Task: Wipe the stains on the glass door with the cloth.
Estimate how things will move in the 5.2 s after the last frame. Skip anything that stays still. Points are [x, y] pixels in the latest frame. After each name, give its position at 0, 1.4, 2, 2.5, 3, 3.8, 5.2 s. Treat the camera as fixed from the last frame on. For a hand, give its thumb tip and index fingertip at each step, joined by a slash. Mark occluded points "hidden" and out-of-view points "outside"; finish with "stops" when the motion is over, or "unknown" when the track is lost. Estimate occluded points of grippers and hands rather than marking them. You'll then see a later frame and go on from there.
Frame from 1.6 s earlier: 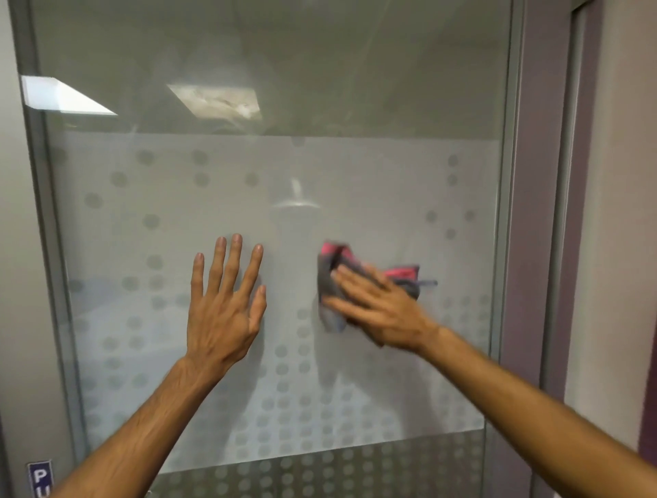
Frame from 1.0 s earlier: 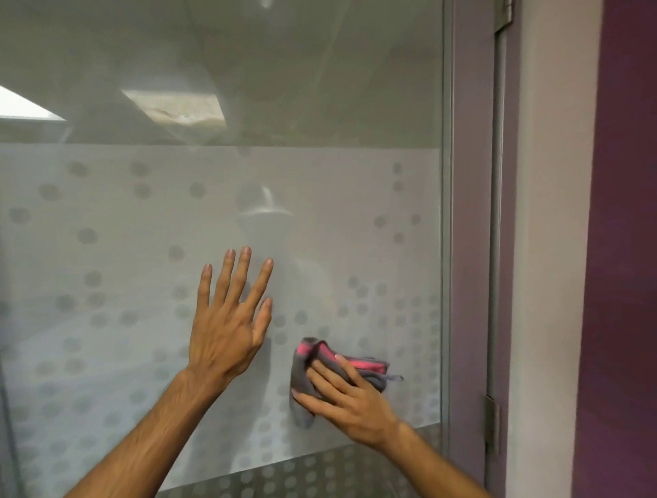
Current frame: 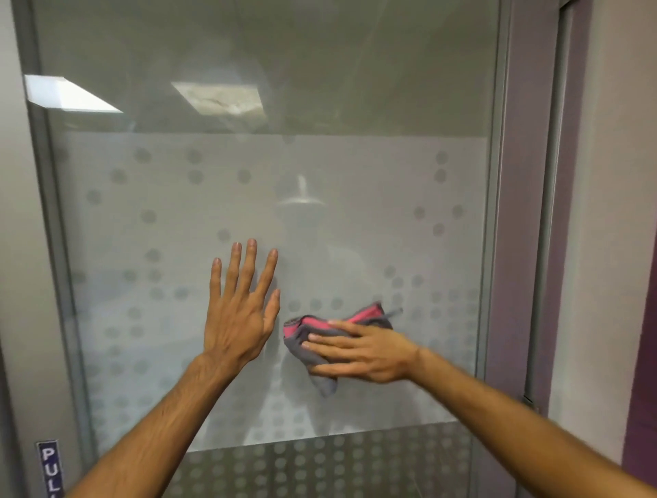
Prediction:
grey cloth with pink trim: [331, 341] [305, 155] [257, 193] [189, 333] [198, 155] [186, 167] [221, 263]
left hand: [272, 291]/[264, 252] [169, 261]/[146, 221] [136, 275]/[124, 233] [119, 281]/[107, 238] [115, 284]/[104, 240] [159, 333]/[146, 289] [148, 337]/[130, 295]
right hand: [342, 349]/[312, 345] [277, 176]/[273, 143] [250, 208]/[233, 183] [196, 348]/[153, 341] [180, 173]/[167, 136] [164, 179]/[152, 144] [225, 277]/[190, 255]

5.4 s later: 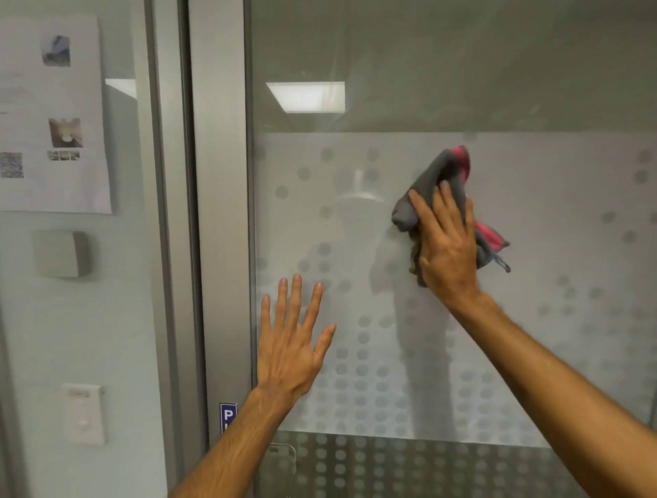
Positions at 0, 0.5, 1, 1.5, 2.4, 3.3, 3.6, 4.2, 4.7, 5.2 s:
grey cloth with pink trim: [443, 209] [430, 326] [367, 188] [358, 187] [435, 262] [441, 424] [422, 453] outside outside outside
left hand: [328, 325]/[311, 285] [359, 342]/[345, 300] [370, 361]/[356, 322] [369, 360]/[355, 321] [338, 340]/[326, 302] [412, 397]/[407, 410] [411, 419]/[404, 426] [443, 478]/[417, 418] outside/[447, 486] outside/[458, 487]
right hand: [427, 231]/[420, 196] [430, 341]/[401, 329] [350, 216]/[330, 185] [357, 208]/[334, 188] [417, 280]/[401, 250] [435, 462]/[406, 429] [439, 464]/[454, 399] [439, 486]/[438, 479] [448, 495]/[456, 474] outside/[453, 467]

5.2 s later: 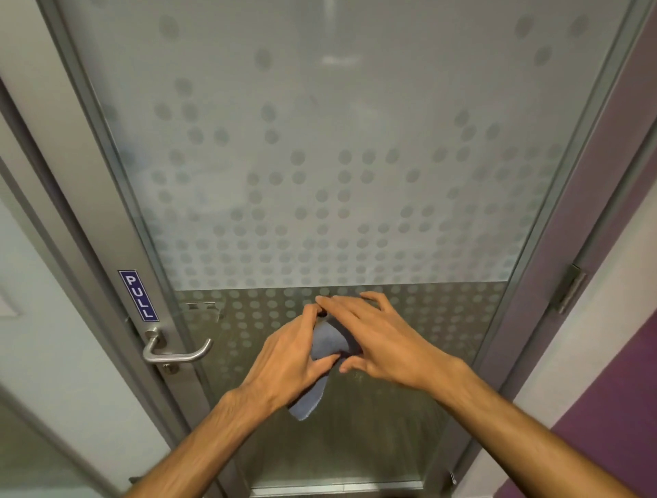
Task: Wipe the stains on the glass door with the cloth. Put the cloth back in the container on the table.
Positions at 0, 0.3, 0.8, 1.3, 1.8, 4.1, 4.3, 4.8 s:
grey cloth with pink trim: [324, 354] [324, 366] [252, 404] outside hidden hidden hidden hidden
left hand: [342, 353]/[328, 313] [324, 373]/[308, 354] [228, 426]/[219, 389] outside unknown
right hand: [334, 364]/[323, 298] [339, 357]/[339, 349] [270, 396]/[257, 366] outside unknown

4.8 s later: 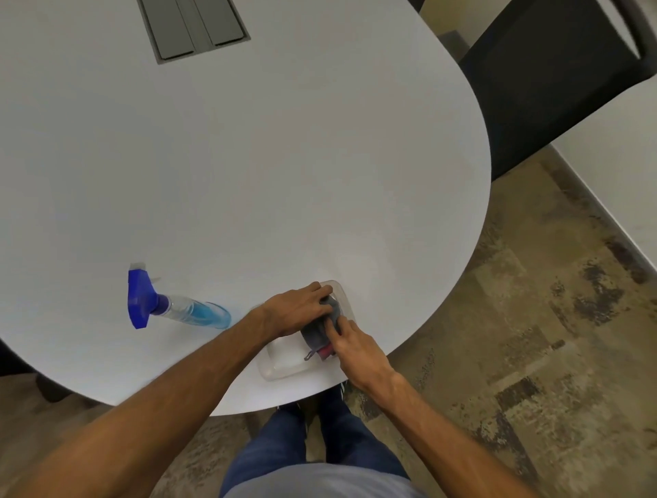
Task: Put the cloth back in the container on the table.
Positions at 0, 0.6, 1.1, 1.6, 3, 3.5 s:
grey cloth with pink trim: [322, 329] [329, 317] stops
spray bottle with blue nozzle: [177, 306] [177, 306] [177, 306] [177, 306] [236, 299] [271, 331]
left hand: [318, 316]/[335, 304] [309, 324]/[325, 311] [306, 327]/[325, 296] [272, 328]/[277, 301] [183, 343]/[188, 318] [222, 341]/[224, 316]
right hand: [340, 349]/[326, 312] [338, 350]/[334, 337] [310, 352]/[326, 337] [297, 325]/[298, 308] [220, 314]/[236, 284] [254, 336]/[268, 319]

